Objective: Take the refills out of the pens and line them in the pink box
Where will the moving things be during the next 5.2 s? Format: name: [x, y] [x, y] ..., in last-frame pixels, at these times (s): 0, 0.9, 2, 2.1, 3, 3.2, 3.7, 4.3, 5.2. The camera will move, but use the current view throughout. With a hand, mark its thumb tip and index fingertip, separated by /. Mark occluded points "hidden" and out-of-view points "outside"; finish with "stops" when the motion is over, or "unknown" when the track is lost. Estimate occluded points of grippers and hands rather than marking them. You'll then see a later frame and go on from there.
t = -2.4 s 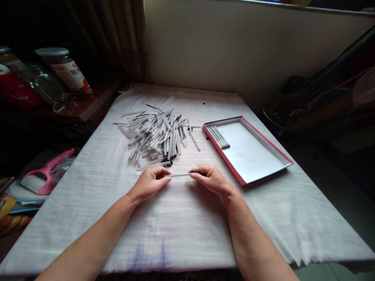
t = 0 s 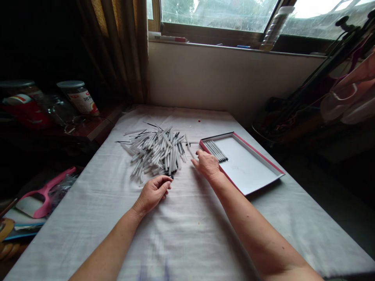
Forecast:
translucent pen barrel: [192, 155] [176, 180] [173, 173] [175, 175] [180, 178] [163, 176] [166, 175] [177, 177] [186, 182]
thin black ink refill: hidden hidden [194, 150] [199, 157] [191, 169] hidden hidden hidden hidden
small black pen plug: hidden hidden hidden hidden hidden hidden [173, 175] [187, 173] [194, 181]
left hand: [173, 182]/[172, 182] [173, 186]/[174, 173] [168, 181]/[171, 174] [169, 182]/[172, 175] [172, 186]/[175, 179] [164, 180]/[166, 175] [164, 179]/[166, 173] [169, 183]/[172, 178] [174, 188]/[179, 183]
right hand: [193, 159]/[196, 155] [187, 176]/[184, 173] [204, 150]/[202, 150] [214, 153]/[211, 154] [199, 168]/[195, 169] [187, 176]/[183, 168] [173, 178]/[172, 175] [187, 176]/[185, 175] [195, 184]/[191, 179]

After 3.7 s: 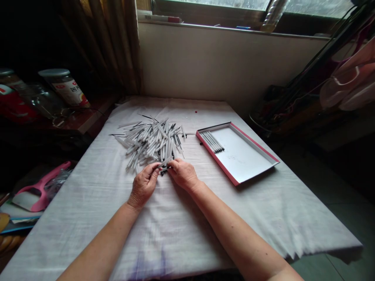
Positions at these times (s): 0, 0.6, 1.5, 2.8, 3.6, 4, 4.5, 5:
translucent pen barrel: [159, 166] [171, 168] [180, 173] stops
small black pen plug: [168, 166] [182, 164] [189, 171] [189, 174] [189, 174] [191, 171] stops
left hand: [158, 170]/[161, 164] [164, 174]/[167, 169] [169, 179]/[174, 173] [168, 179]/[173, 174] [169, 180]/[171, 172] [168, 178]/[167, 176] stops
right hand: [169, 169]/[167, 166] [182, 167]/[180, 166] [189, 174]/[186, 170] [190, 176]/[189, 174] [191, 175]/[189, 175] [192, 173]/[191, 172] [194, 170]/[193, 170] [193, 170]/[193, 169]

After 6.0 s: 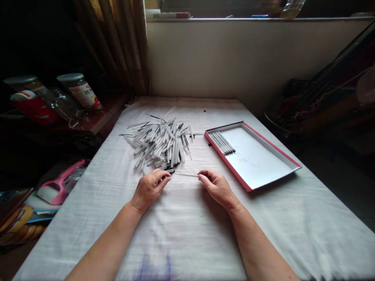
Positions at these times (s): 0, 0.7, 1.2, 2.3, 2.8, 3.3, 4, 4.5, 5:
translucent pen barrel: [186, 175] [187, 175] [190, 172] [187, 174] [187, 179] [186, 179] [227, 134] [226, 138] [226, 139]
translucent pen cap: hidden [151, 161] [161, 169] [170, 172] [175, 177] [177, 178] [217, 127] hidden hidden
left hand: [169, 178]/[170, 177] [158, 167]/[158, 162] [162, 171]/[163, 167] [172, 172]/[169, 170] [177, 176]/[176, 175] [179, 177]/[178, 178] [176, 175]/[175, 171] [176, 175]/[176, 173] [176, 175]/[176, 174]
right hand: [199, 176]/[197, 177] [199, 176]/[196, 177] [202, 173]/[199, 172] [200, 175]/[197, 176] [195, 182]/[192, 180] [195, 183]/[191, 181] [235, 140]/[232, 140] [231, 143]/[229, 141] [231, 141]/[231, 139]

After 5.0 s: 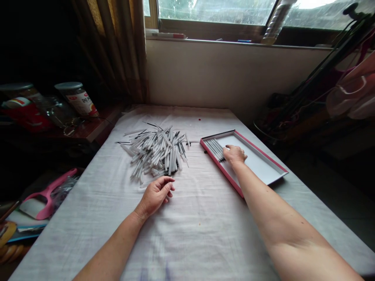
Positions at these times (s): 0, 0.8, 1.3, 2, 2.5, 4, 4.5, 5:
translucent pen barrel: [195, 142] [192, 143] [162, 175] [165, 183] [172, 181] [172, 178] [140, 168] [174, 182]
thin black ink refill: hidden hidden hidden [190, 162] [203, 159] [174, 175] hidden hidden
short white pen cap: hidden hidden hidden hidden hidden hidden [153, 164] [193, 175]
left hand: [175, 183]/[174, 182] [174, 184]/[175, 182] [169, 178]/[170, 175] [168, 177]/[169, 176] [172, 185]/[174, 180] [168, 183]/[169, 180] [141, 170]/[142, 168] [170, 188]/[172, 182]
right hand: [226, 149]/[225, 146] [193, 145]/[192, 144] [183, 187]/[179, 186] [195, 164]/[195, 165] [222, 162]/[219, 163] [189, 176]/[188, 163] [154, 170]/[153, 169] [193, 171]/[193, 172]

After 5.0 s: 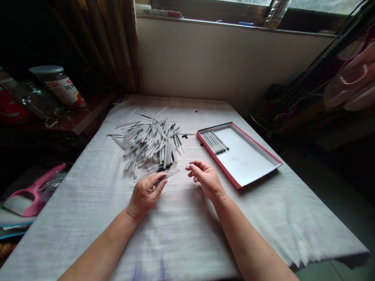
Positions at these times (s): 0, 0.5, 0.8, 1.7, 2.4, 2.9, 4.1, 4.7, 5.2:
translucent pen barrel: [168, 176] [177, 176] [176, 177] [155, 169] [157, 170] [179, 173] [185, 171] [187, 178] [188, 176]
small black pen plug: hidden hidden hidden hidden [168, 163] [197, 169] [195, 167] [195, 177] [195, 175]
short white pen cap: [189, 168] [186, 173] [189, 171] hidden hidden [180, 164] stops
left hand: [165, 181]/[167, 175] [170, 184]/[173, 178] [169, 184]/[173, 179] [155, 173]/[156, 169] [159, 173]/[159, 169] [174, 179]/[175, 174] [177, 178]/[181, 173] [180, 181]/[184, 177] [181, 180]/[183, 176]
right hand: [189, 164]/[188, 164] [188, 172]/[187, 170] [191, 169]/[189, 168] [166, 168]/[165, 166] [171, 167]/[169, 168] [198, 169]/[194, 168] [196, 168]/[192, 165] [195, 173]/[195, 184] [197, 172]/[196, 179]

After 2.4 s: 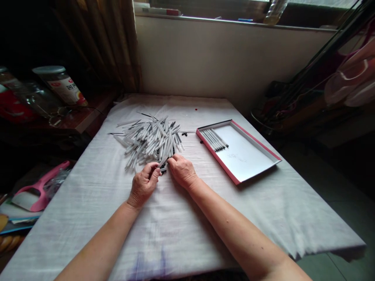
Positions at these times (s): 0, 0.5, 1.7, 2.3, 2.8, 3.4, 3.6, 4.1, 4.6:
translucent pen barrel: [157, 166] [179, 169] [184, 167] [187, 174] [187, 172] [189, 168] stops
small black pen plug: [169, 160] [196, 165] [194, 163] [194, 173] [194, 171] [202, 164] hidden hidden hidden
left hand: [160, 169]/[159, 166] [174, 175]/[175, 170] [177, 174]/[181, 169] [180, 177]/[183, 173] [181, 176]/[183, 172] [179, 173]/[179, 173] [180, 172]/[177, 167] [178, 171]/[178, 169] [182, 172]/[182, 169]
right hand: [171, 163]/[169, 165] [197, 165]/[193, 165] [195, 164]/[192, 161] [194, 169]/[195, 179] [196, 168]/[196, 175] [202, 161]/[201, 166] [202, 160]/[201, 166] [203, 159]/[202, 164] [199, 163]/[200, 162]

